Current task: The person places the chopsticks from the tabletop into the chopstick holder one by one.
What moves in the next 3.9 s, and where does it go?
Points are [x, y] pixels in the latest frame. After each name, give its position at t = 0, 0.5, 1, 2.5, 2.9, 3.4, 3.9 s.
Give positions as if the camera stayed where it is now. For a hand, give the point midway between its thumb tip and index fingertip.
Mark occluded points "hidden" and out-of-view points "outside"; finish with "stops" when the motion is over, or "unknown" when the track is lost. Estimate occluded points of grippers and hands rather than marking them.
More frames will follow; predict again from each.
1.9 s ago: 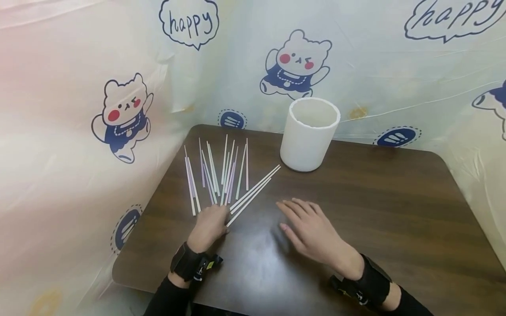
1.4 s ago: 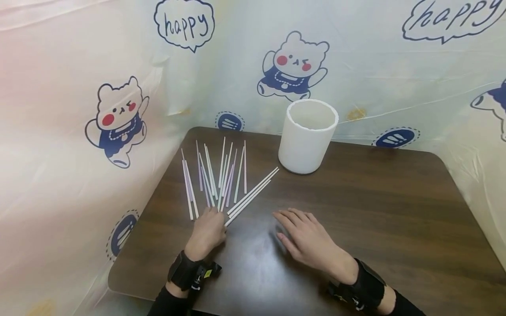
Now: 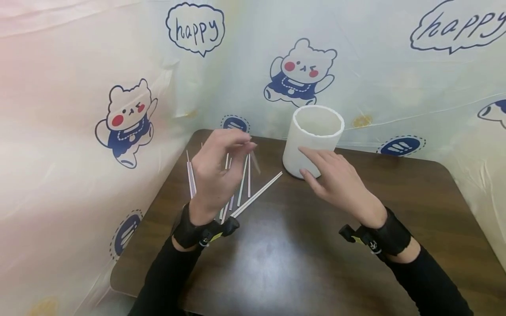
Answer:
white chopstick: [255, 160] hidden hidden [323, 118] [321, 120] hidden hidden
left hand: [248, 141] [290, 152] [329, 96] [331, 103] [324, 112] [319, 123] [317, 125]
right hand: [299, 162] [280, 168] [308, 129] [316, 128] [314, 130] stops

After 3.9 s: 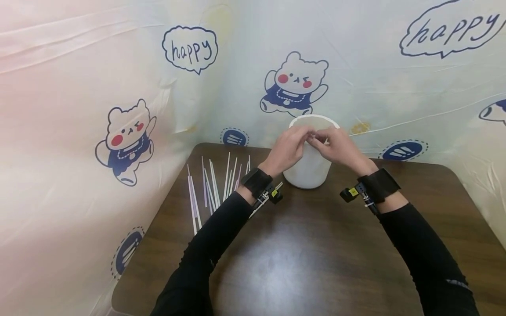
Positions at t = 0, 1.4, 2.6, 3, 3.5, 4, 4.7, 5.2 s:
white chopstick: [259, 207] [259, 207] [264, 207] [260, 198] [255, 184] [273, 178] [281, 197] [297, 178]
left hand: [311, 134] [247, 205] [231, 225] [235, 206] [243, 176] [261, 173] [281, 194] [297, 176]
right hand: [309, 143] [295, 176] [283, 225] [287, 217] [294, 197] [283, 185] [277, 217] [290, 184]

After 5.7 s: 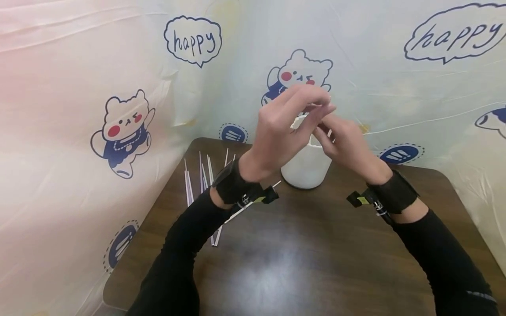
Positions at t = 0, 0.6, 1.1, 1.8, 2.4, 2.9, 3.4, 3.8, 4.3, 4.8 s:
white chopstick: [311, 146] [317, 119] [315, 132] hidden hidden [312, 139] stops
white chopstick: [253, 203] [253, 203] [253, 203] [253, 203] [253, 203] [256, 202] [254, 201] [249, 185] [241, 169] [245, 148]
left hand: [330, 104] [325, 102] [320, 125] [312, 136] [285, 154] [233, 219] [229, 220] [228, 191] [236, 155] [247, 144]
right hand: [312, 126] [310, 133] [310, 137] [311, 142] [317, 143] [291, 185] [288, 192] [290, 189] [293, 184] [287, 176]

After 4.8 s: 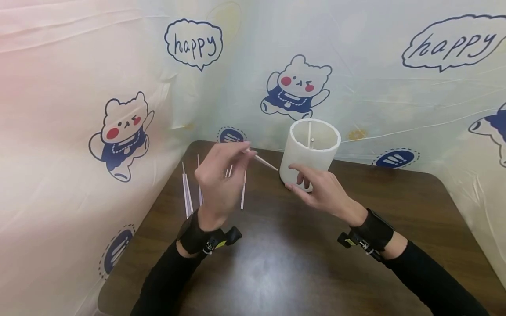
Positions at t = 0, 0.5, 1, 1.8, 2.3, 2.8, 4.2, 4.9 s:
white chopstick: [264, 162] [283, 198] [280, 179] [315, 111] [312, 126] [313, 136] hidden hidden
left hand: [250, 149] [276, 193] [283, 167] [319, 75] [317, 103] [310, 129] [247, 177] [238, 205]
right hand: [288, 180] [281, 199] [283, 186] [303, 129] [303, 136] [301, 138] [295, 157] [269, 228]

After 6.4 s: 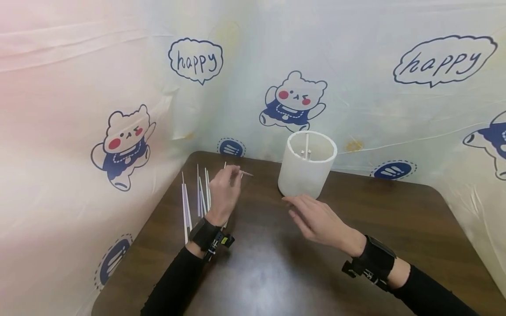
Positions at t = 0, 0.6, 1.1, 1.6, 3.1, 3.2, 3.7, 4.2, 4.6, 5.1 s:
pale pink chopstick: [244, 172] [251, 167] [275, 198] [282, 199] [320, 143] [319, 146] [316, 152] [314, 158] stops
left hand: [238, 171] [243, 159] [269, 206] [280, 206] [324, 131] [321, 135] [319, 151] [317, 156] [287, 139] [235, 188]
right hand: [285, 209] [288, 194] [276, 203] [281, 210] [312, 152] [312, 152] [312, 157] [312, 161] [317, 149] [279, 195]

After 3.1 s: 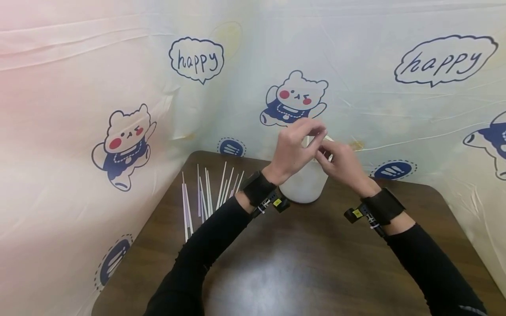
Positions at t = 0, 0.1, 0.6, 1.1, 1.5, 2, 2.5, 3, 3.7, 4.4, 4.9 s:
pale pink chopstick: [322, 142] [320, 145] [318, 152] [316, 158] stops
left hand: [325, 131] [323, 135] [320, 150] [318, 156] [288, 139] [236, 188] [228, 224] [226, 224] [228, 170] [278, 220] [292, 199]
right hand: [313, 152] [313, 152] [313, 157] [313, 161] [318, 149] [281, 194] [264, 237] [268, 234] [290, 195] [268, 238] [283, 206]

